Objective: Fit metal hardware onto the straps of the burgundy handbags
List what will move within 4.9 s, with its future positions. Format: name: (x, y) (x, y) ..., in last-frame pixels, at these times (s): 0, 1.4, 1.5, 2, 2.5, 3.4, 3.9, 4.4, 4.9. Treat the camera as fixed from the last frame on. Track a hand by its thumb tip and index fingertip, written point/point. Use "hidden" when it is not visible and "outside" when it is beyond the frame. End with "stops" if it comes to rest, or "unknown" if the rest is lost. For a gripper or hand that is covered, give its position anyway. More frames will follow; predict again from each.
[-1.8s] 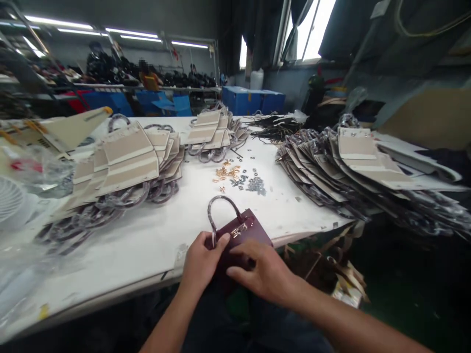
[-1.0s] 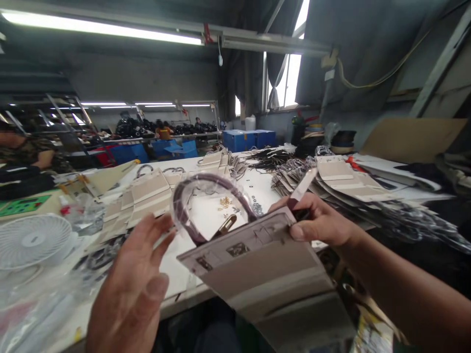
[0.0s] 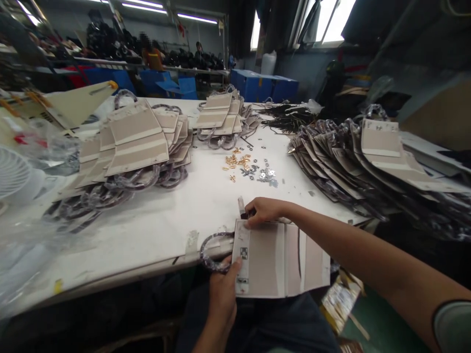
burgundy handbag panel with beige lining: (281, 260) (282, 252) (283, 253) (282, 255) (282, 257) (295, 259) (293, 238) (286, 250) (281, 254)
small dark-handled hand tool: (248, 214) (256, 232) (251, 227) (234, 225) (251, 227) (257, 220) (250, 216) (254, 222) (252, 226)
left hand: (244, 259)/(241, 252) (244, 247)/(244, 247) (244, 248)/(244, 247) (243, 248)/(243, 249) (243, 249)/(244, 249) (247, 257)/(245, 254) unknown
right hand: (246, 228)/(248, 224) (241, 224)/(251, 241) (243, 212)/(253, 232) (215, 228)/(236, 238) (238, 218)/(249, 237) (251, 226)/(249, 223) (249, 222)/(248, 218) (253, 224)/(253, 226) (251, 225)/(251, 228)

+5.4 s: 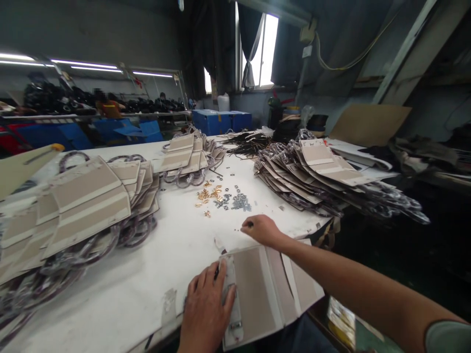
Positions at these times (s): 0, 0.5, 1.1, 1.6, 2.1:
small dark-handled hand tool: (248, 225) (258, 201) (249, 222) (236, 252) (235, 256)
small silver metal plate: hidden hidden (253, 204) (226, 260) (227, 260)
right hand: (242, 229)/(242, 229) (258, 206)/(256, 202) (257, 206)/(256, 205) (238, 264)/(231, 265) (237, 263)/(232, 263)

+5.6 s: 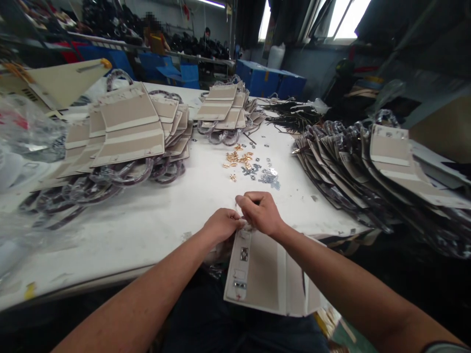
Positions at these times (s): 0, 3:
burgundy handbag panel with beige lining: (275, 274) (460, 173)
small dark-handled hand tool: (253, 203) (320, 181)
left hand: (246, 221)/(241, 225) (239, 228)/(241, 223)
right hand: (238, 198)/(252, 217) (309, 181)/(306, 185)

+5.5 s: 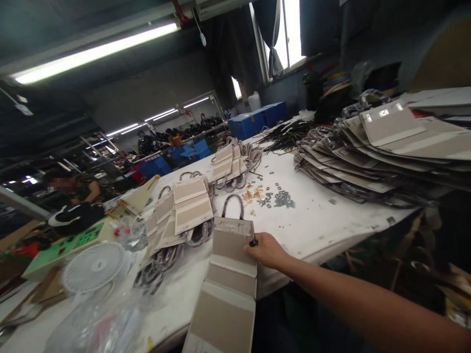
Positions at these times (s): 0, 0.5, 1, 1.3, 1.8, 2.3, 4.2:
burgundy handbag panel with beige lining: (228, 289) (261, 310) (266, 317) (262, 327) (254, 326) (247, 325) (239, 340)
small dark-handled hand tool: (253, 243) (310, 297) (331, 283) (330, 301) (323, 305) (284, 259) hidden
right hand: (246, 248)/(248, 251) (291, 304)/(277, 299) (318, 304)/(298, 264) (314, 316)/(306, 315) (307, 314)/(300, 311) (280, 262)/(275, 256) unknown

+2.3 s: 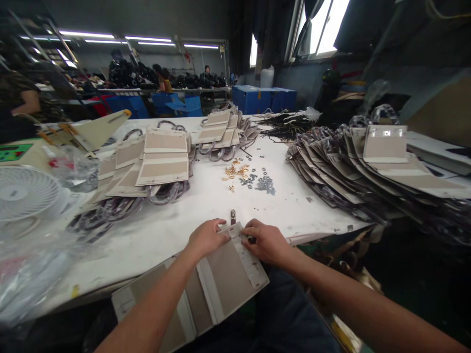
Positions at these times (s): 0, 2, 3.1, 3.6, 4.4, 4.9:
burgundy handbag panel with beige lining: (193, 292) (184, 302) (196, 269) (184, 283) (191, 288) (194, 293)
small dark-handled hand tool: (250, 239) hidden (276, 190) (278, 189) (276, 188) (259, 204)
small silver metal plate: hidden hidden hidden hidden (269, 190) (250, 214)
left hand: (227, 237)/(226, 225) (233, 281)/(227, 245) (227, 251)/(228, 230) (231, 252)/(229, 230) stops

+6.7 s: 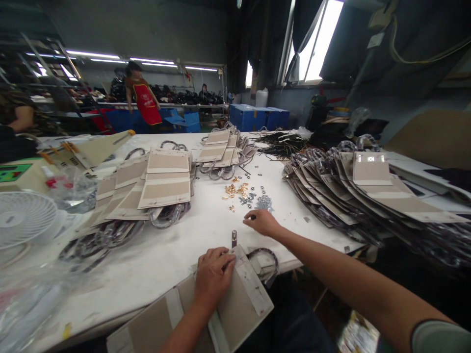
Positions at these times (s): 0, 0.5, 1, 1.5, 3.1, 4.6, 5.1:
burgundy handbag panel with beige lining: (195, 316) (196, 322) (195, 324) (193, 328) (197, 323) hidden (204, 335)
small dark-handled hand tool: (252, 218) (255, 203) (253, 226) (252, 263) (249, 243) (223, 246) (235, 240)
small silver metal washer: hidden (250, 207) (243, 236) (247, 276) (247, 278) hidden (249, 274)
left hand: (231, 262)/(236, 259) (233, 262)/(237, 260) (240, 265)/(238, 259) (240, 266)/(238, 259) (236, 261)/(238, 258) unknown
right hand: (245, 224)/(245, 222) (253, 209)/(252, 206) (249, 234)/(247, 234) (252, 273)/(247, 275) (255, 218)/(258, 233) (208, 253)/(226, 256) (223, 233)/(234, 254)

